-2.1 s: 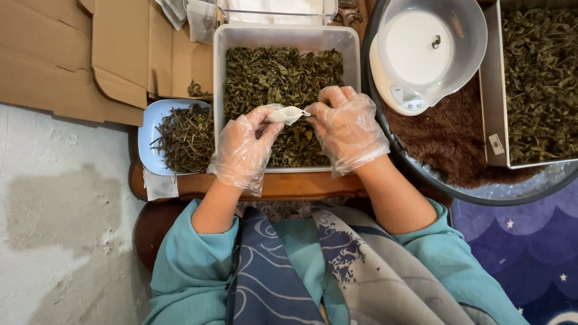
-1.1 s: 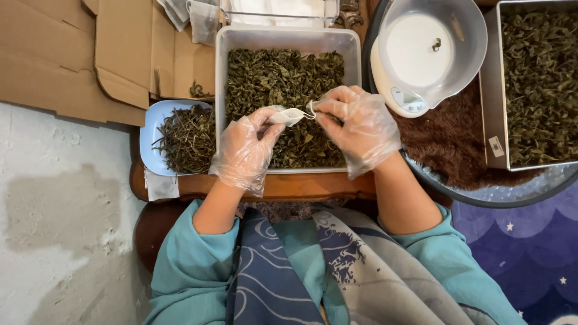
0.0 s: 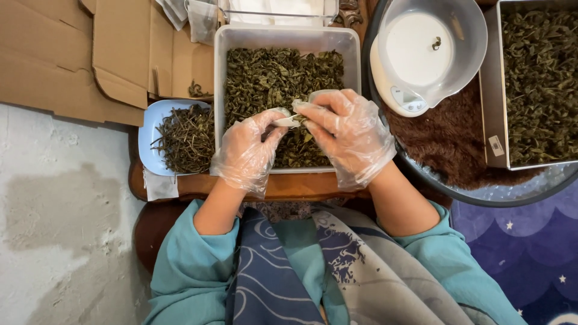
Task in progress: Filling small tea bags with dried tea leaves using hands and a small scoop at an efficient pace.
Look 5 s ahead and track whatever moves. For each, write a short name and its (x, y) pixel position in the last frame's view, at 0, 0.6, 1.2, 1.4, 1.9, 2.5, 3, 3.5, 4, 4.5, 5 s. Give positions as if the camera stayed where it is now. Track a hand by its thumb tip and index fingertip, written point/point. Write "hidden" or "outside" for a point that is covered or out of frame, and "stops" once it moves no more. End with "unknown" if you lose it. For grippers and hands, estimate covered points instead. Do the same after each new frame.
small white drawstring tea bag: (286, 121) (287, 120) (287, 120) (287, 119) (286, 121) (291, 124) (280, 111) (277, 109) stops
left hand: (284, 121)/(284, 116) (285, 123)/(284, 118) (285, 124)/(285, 118) (288, 126)/(288, 119) (293, 129)/(292, 117) (290, 130)/(290, 121) (282, 116)/(278, 110) stops
right hand: (308, 116)/(302, 110) (306, 117)/(303, 109) (306, 117)/(303, 115) (300, 123)/(297, 118) (295, 128)/(289, 121) (328, 100)/(323, 100) (318, 115)/(318, 118) (320, 105)/(319, 102) (301, 132)/(303, 120) (319, 110)/(313, 94) (300, 151)/(301, 112)

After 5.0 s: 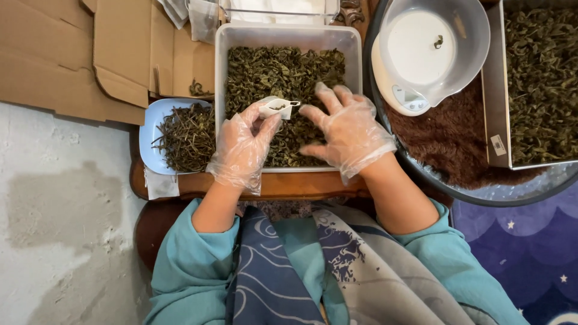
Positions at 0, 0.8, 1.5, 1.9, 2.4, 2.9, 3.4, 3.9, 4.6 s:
small white drawstring tea bag: (276, 107) (275, 106) (276, 107) (275, 106) (276, 107) (277, 107) (284, 113) (290, 120) (286, 122)
pinch of dried tea leaves: hidden hidden hidden hidden hidden hidden (313, 108) (300, 118) (294, 120)
left hand: (283, 111)/(279, 107) (284, 110)/(278, 107) (283, 112)/(278, 106) (283, 113)/(277, 107) (283, 112)/(277, 107) (284, 113)/(278, 106) (285, 120)/(282, 109) (290, 126)/(290, 114) (288, 126)/(290, 117)
right hand: (300, 150)/(302, 111) (317, 108)/(313, 94) (314, 117)/(309, 109) (323, 106)/(321, 100) (311, 121)/(314, 114) (312, 129)/(314, 122) (318, 111)/(319, 110) (315, 108)/(308, 113) (306, 120)/(293, 114)

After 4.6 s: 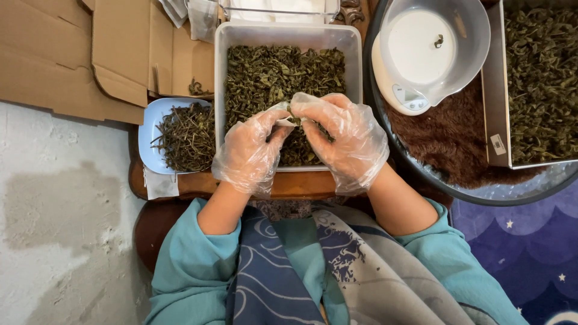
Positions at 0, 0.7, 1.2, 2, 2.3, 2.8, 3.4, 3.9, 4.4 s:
left hand: (289, 126)/(291, 116) (291, 128)/(293, 117) (290, 125)/(292, 117) (294, 124)/(292, 114) (294, 122)/(292, 104) (287, 118)/(286, 116) (297, 134)/(291, 105) (296, 125)/(296, 113) (297, 127)/(293, 114)
right hand: (307, 120)/(294, 113) (298, 123)/(293, 117) (306, 116)/(295, 106) (291, 126)/(298, 116) (299, 121)/(300, 114) (301, 123)/(296, 121) (307, 122)/(300, 118) (306, 116)/(303, 116) (306, 119)/(306, 112)

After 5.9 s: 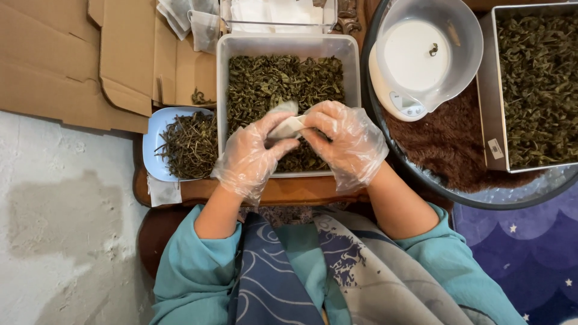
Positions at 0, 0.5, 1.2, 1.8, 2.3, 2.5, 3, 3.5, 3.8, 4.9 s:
small white drawstring tea bag: (287, 127) (289, 126) (287, 129) (274, 115) (278, 114) (283, 118) (289, 125) (288, 125) (288, 128) (291, 130)
left hand: (297, 141)/(291, 116) (295, 136)/(291, 121) (298, 135)/(294, 120) (283, 118)/(276, 103) (284, 119)/(276, 105) (286, 121)/(282, 110) (293, 129)/(292, 117) (297, 131)/(297, 117) (300, 133)/(298, 118) (289, 127)/(285, 125)
right hand: (303, 129)/(303, 127) (308, 123)/(306, 120) (301, 133)/(298, 131) (305, 144)/(306, 137) (299, 143)/(302, 139) (307, 135)/(306, 133) (310, 124)/(311, 121) (303, 131)/(305, 122) stops

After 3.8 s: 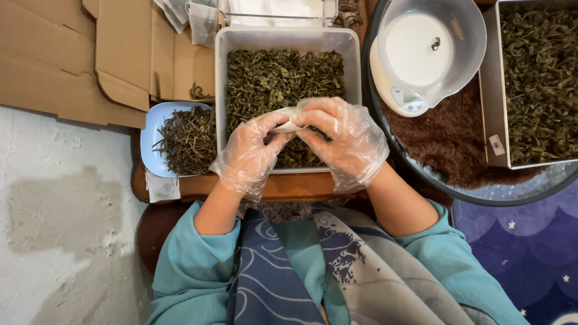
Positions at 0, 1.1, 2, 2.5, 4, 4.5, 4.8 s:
left hand: (299, 130)/(297, 114) (288, 123)/(284, 121) (293, 128)/(289, 127) (301, 132)/(296, 116) (291, 130)/(293, 114) (291, 130)/(293, 117) (295, 131)/(295, 119)
right hand: (298, 130)/(296, 123) (299, 129)/(298, 126) (298, 137)/(298, 136) (298, 129)/(294, 126) (315, 118)/(314, 116) (323, 112)/(314, 110) (304, 113)/(294, 112)

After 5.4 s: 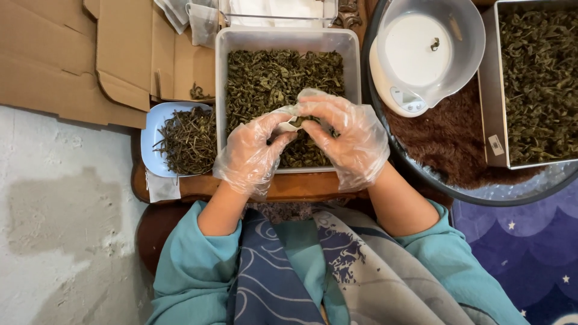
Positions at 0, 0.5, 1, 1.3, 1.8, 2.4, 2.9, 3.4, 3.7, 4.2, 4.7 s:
small white drawstring tea bag: (287, 125) (286, 125) (287, 123) (286, 125) (283, 126) (284, 125) (287, 120) (290, 126) (292, 126) (287, 123) (277, 112)
left hand: (292, 132)/(294, 116) (295, 134)/(291, 118) (295, 127)/(293, 116) (293, 132)/(290, 119) (294, 131)/(289, 116) (292, 128)/(291, 118) (297, 125)/(292, 111) (283, 116)/(283, 114) (295, 120)/(294, 116) (296, 135)/(291, 121) (284, 121)/(275, 110)
right hand: (303, 125)/(297, 113) (303, 119)/(293, 117) (298, 131)/(296, 122) (295, 131)/(293, 120) (295, 129)/(294, 121) (290, 129)/(292, 123) (298, 123)/(299, 121) (293, 133)/(291, 123) (297, 136)/(294, 130) (303, 126)/(297, 124) (311, 116)/(309, 117)

